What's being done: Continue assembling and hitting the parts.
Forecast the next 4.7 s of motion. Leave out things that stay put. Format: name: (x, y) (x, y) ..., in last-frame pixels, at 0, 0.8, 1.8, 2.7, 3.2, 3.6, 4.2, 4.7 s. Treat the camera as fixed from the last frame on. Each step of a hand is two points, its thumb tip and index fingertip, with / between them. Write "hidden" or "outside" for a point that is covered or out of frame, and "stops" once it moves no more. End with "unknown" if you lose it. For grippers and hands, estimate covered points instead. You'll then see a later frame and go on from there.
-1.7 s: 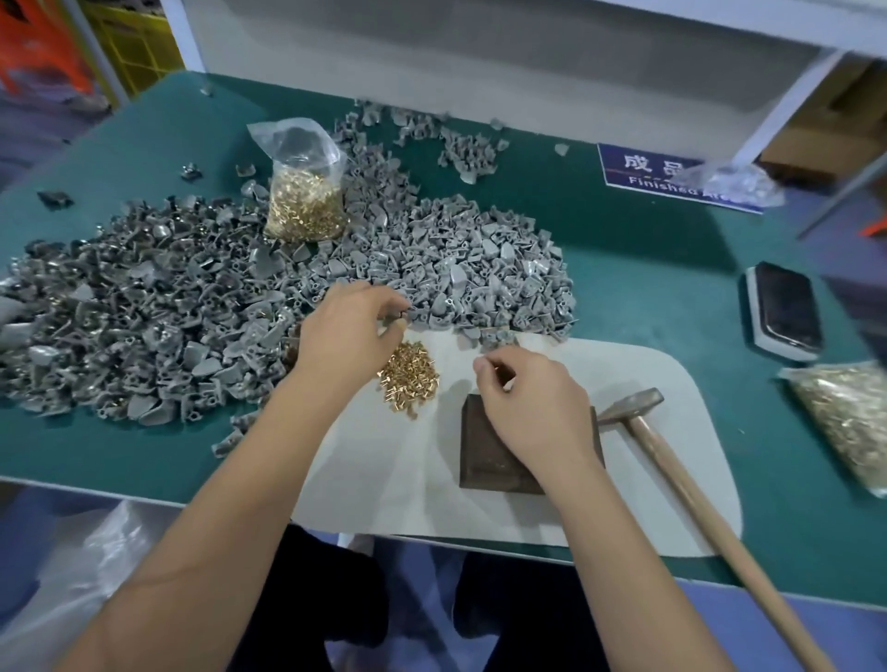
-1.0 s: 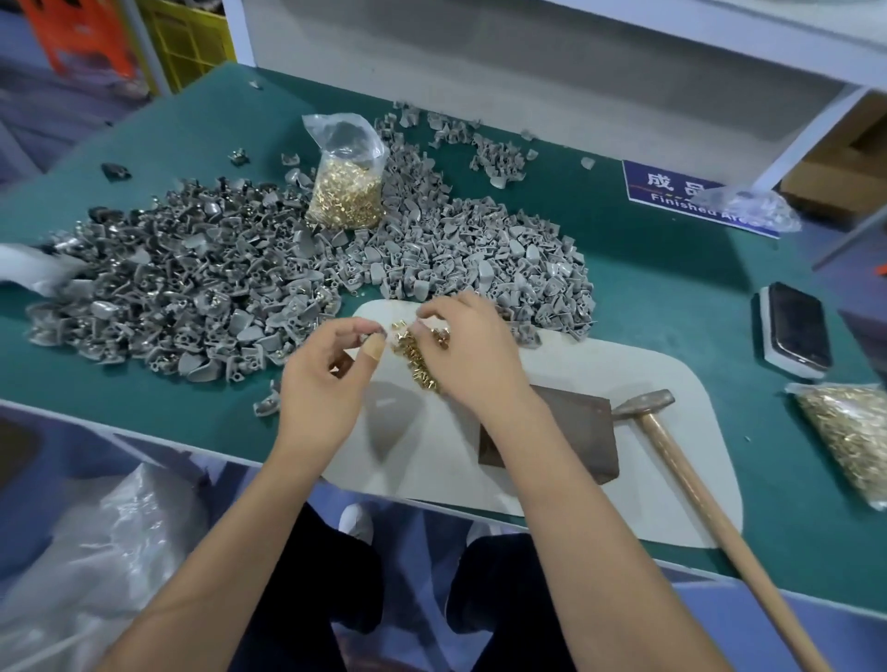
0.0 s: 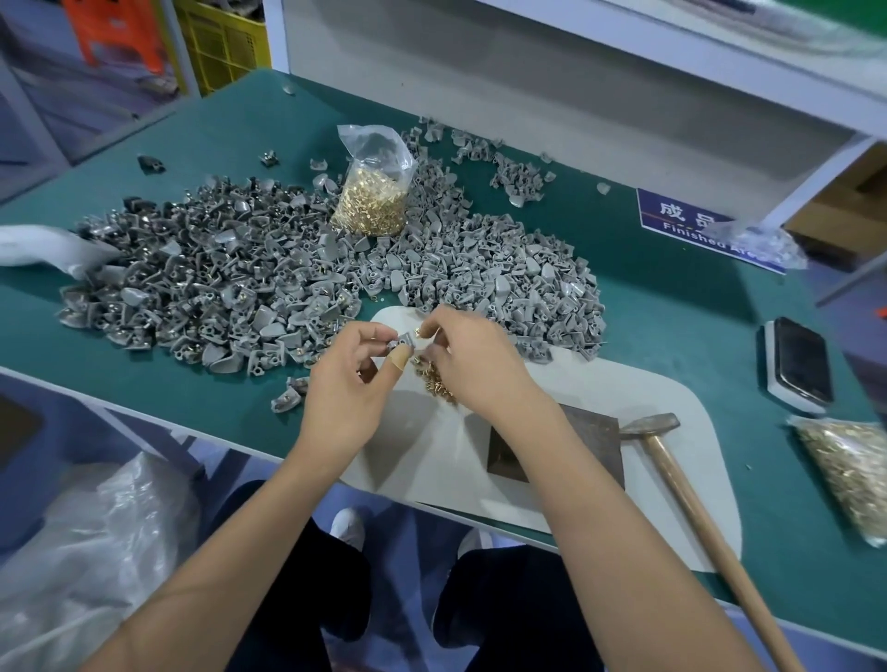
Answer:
small gray plastic part: (403, 341) (561, 450) (568, 439) (563, 438) (571, 440) stops
tiny brass rivet: (420, 337) hidden (567, 433) (566, 432) (570, 433) stops
left hand: (405, 345)/(394, 337) (550, 449)/(550, 441) (565, 437)/(558, 431) (561, 435)/(559, 427) (563, 434)/(564, 428) (562, 435)/(564, 427) (555, 436)/(563, 429) (564, 434)/(565, 428)
right hand: (430, 343)/(425, 333) (627, 414)/(612, 410) (571, 436)/(566, 433) (571, 437)/(568, 430) (578, 436)/(571, 431) (580, 431)/(578, 434) (581, 434)/(567, 438) (578, 438)/(571, 440)

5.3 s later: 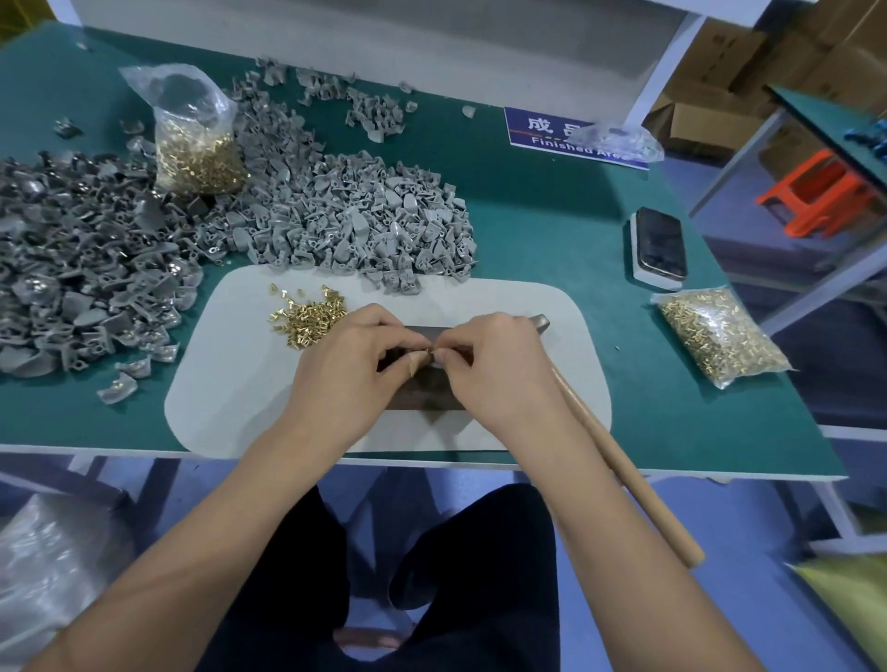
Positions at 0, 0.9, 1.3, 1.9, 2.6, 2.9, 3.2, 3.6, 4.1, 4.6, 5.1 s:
wooden-handled hammer: (603, 438) (621, 426) (559, 424) (547, 431) (563, 422) (563, 412) (556, 409) (549, 433) (545, 425) (563, 399) (526, 371)
small gray plastic part: (432, 358) (440, 356) (440, 358) (436, 359) (437, 358) (435, 358) (436, 359) (431, 360) (435, 361) (350, 358) (111, 366)
left hand: (423, 354)/(431, 346) (428, 351)/(427, 350) (429, 354)/(427, 350) (428, 350)/(425, 348) (428, 347)/(425, 342) (425, 346)/(424, 342) (427, 348)/(424, 343) (427, 344)/(423, 340) (429, 346)/(425, 339) (335, 372)/(338, 366) (115, 376)/(111, 381)
right hand: (442, 345)/(434, 356) (574, 363)/(566, 372) (517, 366)/(491, 364) (508, 367)/(477, 352) (525, 354)/(503, 322) (534, 355)/(508, 323) (525, 359)/(502, 321) (505, 377)/(482, 340) (501, 378)/(482, 345) (502, 335)/(498, 324) (123, 357)/(111, 360)

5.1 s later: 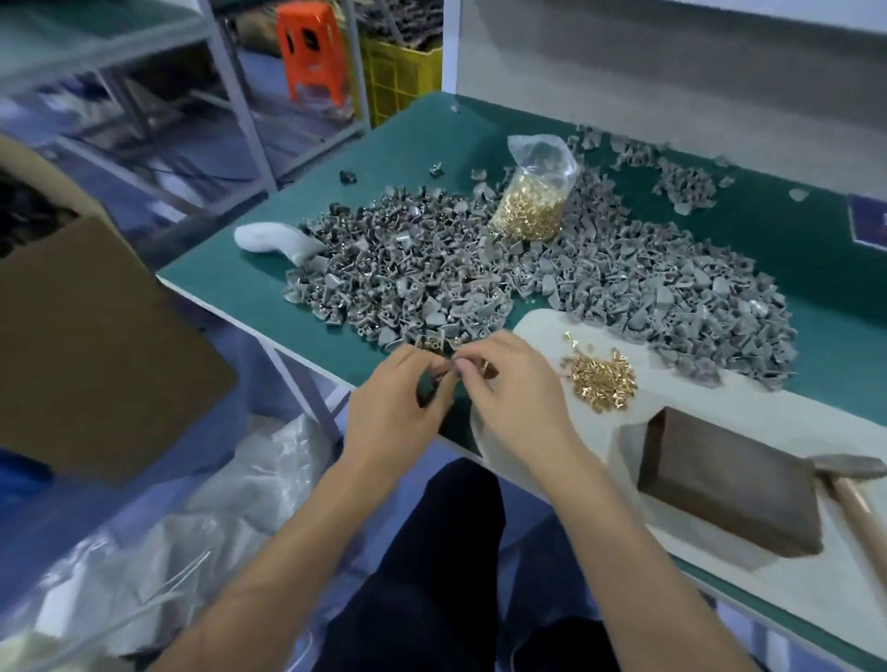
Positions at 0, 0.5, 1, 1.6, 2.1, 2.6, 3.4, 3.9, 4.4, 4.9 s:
small gray plastic part: hidden hidden hidden hidden hidden (561, 281) (616, 389) (542, 352) (539, 341) (655, 379)
left hand: (452, 374)/(448, 377) (437, 383)/(443, 367) (430, 358)/(438, 353) (503, 322)/(505, 317) (533, 287)/(527, 246) (515, 314)/(511, 301) (618, 410)/(622, 374) (561, 346)/(569, 345) (548, 346)/(551, 333) (662, 386)/(664, 383)
right hand: (461, 361)/(453, 361) (470, 386)/(467, 386) (456, 346)/(450, 344) (517, 307)/(508, 306) (538, 280)/(542, 252) (544, 290)/(544, 278) (623, 392)/(624, 376) (583, 326)/(572, 326) (598, 334)/(582, 335) (709, 336)/(706, 305)

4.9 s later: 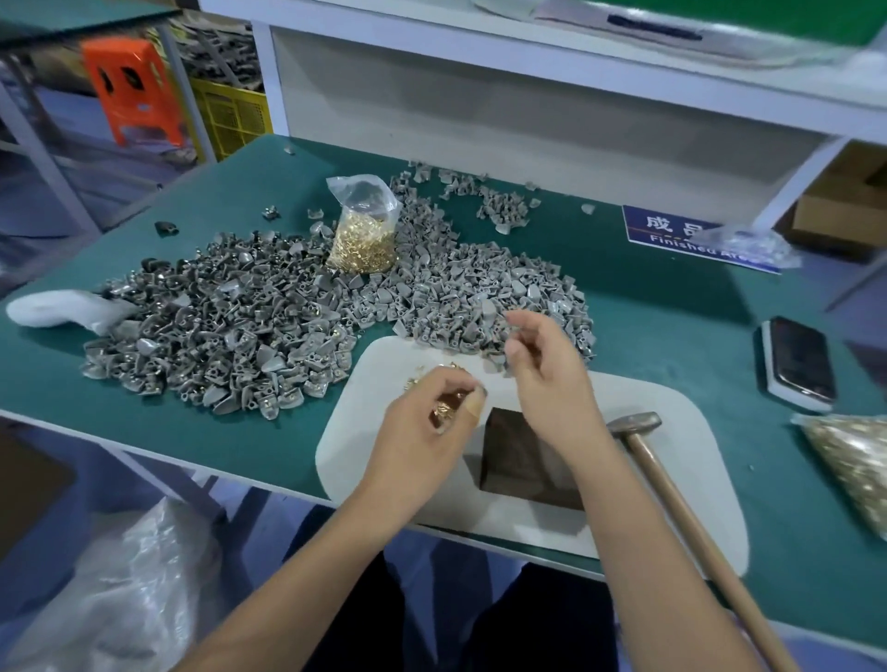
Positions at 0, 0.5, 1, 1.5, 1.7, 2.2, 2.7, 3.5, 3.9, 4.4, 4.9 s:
small gray plastic part: (473, 389) (537, 436) (545, 454) (555, 454) (554, 454) (548, 452) (546, 453) (548, 450) (557, 451) (552, 450) (547, 449)
tiny brass rivet: hidden hidden hidden hidden hidden hidden hidden (548, 444) (577, 441) (581, 426) (552, 444)
left hand: (479, 394)/(480, 392) (553, 434)/(535, 429) (529, 447)/(541, 439) (538, 456)/(541, 445) (533, 453)/(538, 440) (536, 451)/(535, 442) (537, 453)/(532, 449) (534, 450)/(535, 443) (545, 454)/(550, 429) (575, 431)/(581, 434) (535, 453)/(539, 425)
right hand: (513, 343)/(505, 316) (598, 448)/(597, 423) (597, 465)/(604, 440) (593, 460)/(607, 424) (578, 448)/(582, 408) (569, 450)/(565, 411) (563, 447)/(557, 410) (562, 445)/(556, 409) (589, 433)/(594, 404) (588, 433)/(582, 421) (563, 443)/(560, 446)

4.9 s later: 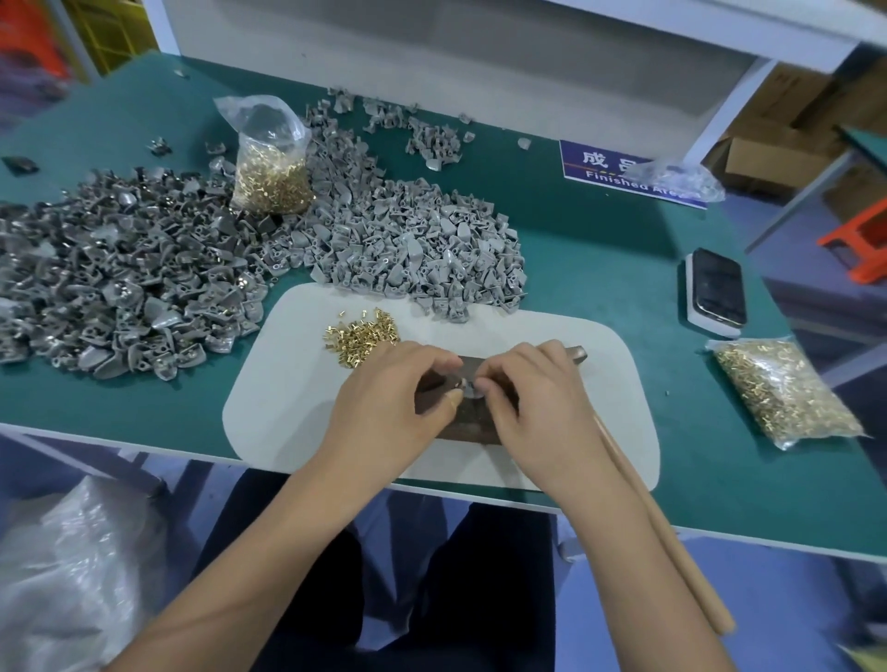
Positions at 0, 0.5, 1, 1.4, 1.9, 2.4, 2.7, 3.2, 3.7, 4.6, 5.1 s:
wooden-handled hammer: (636, 482) (636, 482) (636, 482) (568, 361) (649, 422) (614, 441) (617, 466) (630, 451) (602, 449) (625, 481) (625, 481)
small gray plastic part: (468, 387) (460, 379) (456, 374) (474, 384) (474, 388) (475, 389) (475, 390) (475, 390) (473, 390) (387, 371) (200, 391)
left hand: (456, 392)/(459, 364) (461, 387)/(458, 380) (458, 385)/(460, 370) (469, 382)/(462, 378) (467, 383)/(464, 367) (465, 382)/(463, 378) (465, 381)/(462, 373) (466, 382)/(464, 377) (463, 382)/(461, 379) (369, 390)/(368, 378) (183, 407)/(181, 400)
right hand: (484, 380)/(483, 383) (490, 377)/(483, 390) (482, 375)/(470, 372) (550, 363)/(564, 344) (602, 354)/(589, 376) (558, 358)/(539, 361) (534, 374)/(521, 370) (580, 357)/(558, 345) (522, 375)/(513, 361) (397, 385)/(393, 366) (232, 396)/(223, 373)

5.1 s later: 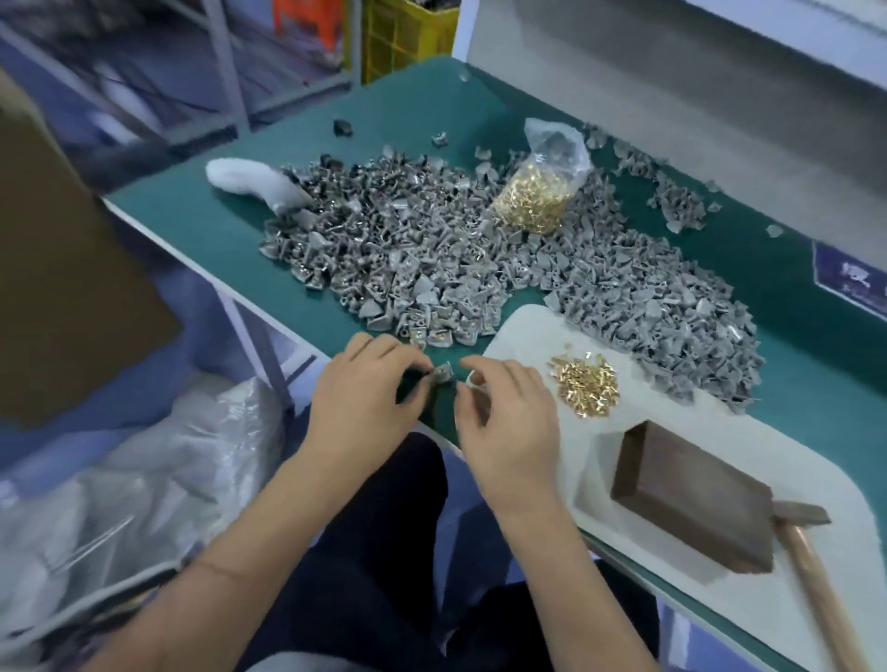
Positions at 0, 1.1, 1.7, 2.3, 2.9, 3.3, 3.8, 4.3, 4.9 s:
small gray plastic part: hidden hidden hidden (665, 393) (626, 377) (562, 364) (555, 356) (561, 363) (549, 345)
left hand: (425, 381)/(425, 373) (511, 396)/(516, 388) (682, 385)/(692, 380) (648, 400)/(665, 393) (616, 383)/(644, 379) (552, 368)/(570, 362) (557, 354)/(564, 368) (555, 367)/(564, 358) (535, 348)/(541, 349)
right hand: (467, 389)/(467, 365) (603, 380)/(589, 371) (738, 436)/(712, 449) (737, 432)/(717, 459) (724, 426)/(708, 449) (618, 367)/(617, 351) (571, 338)/(564, 340) (582, 342)/(580, 338) (570, 350)/(565, 339)

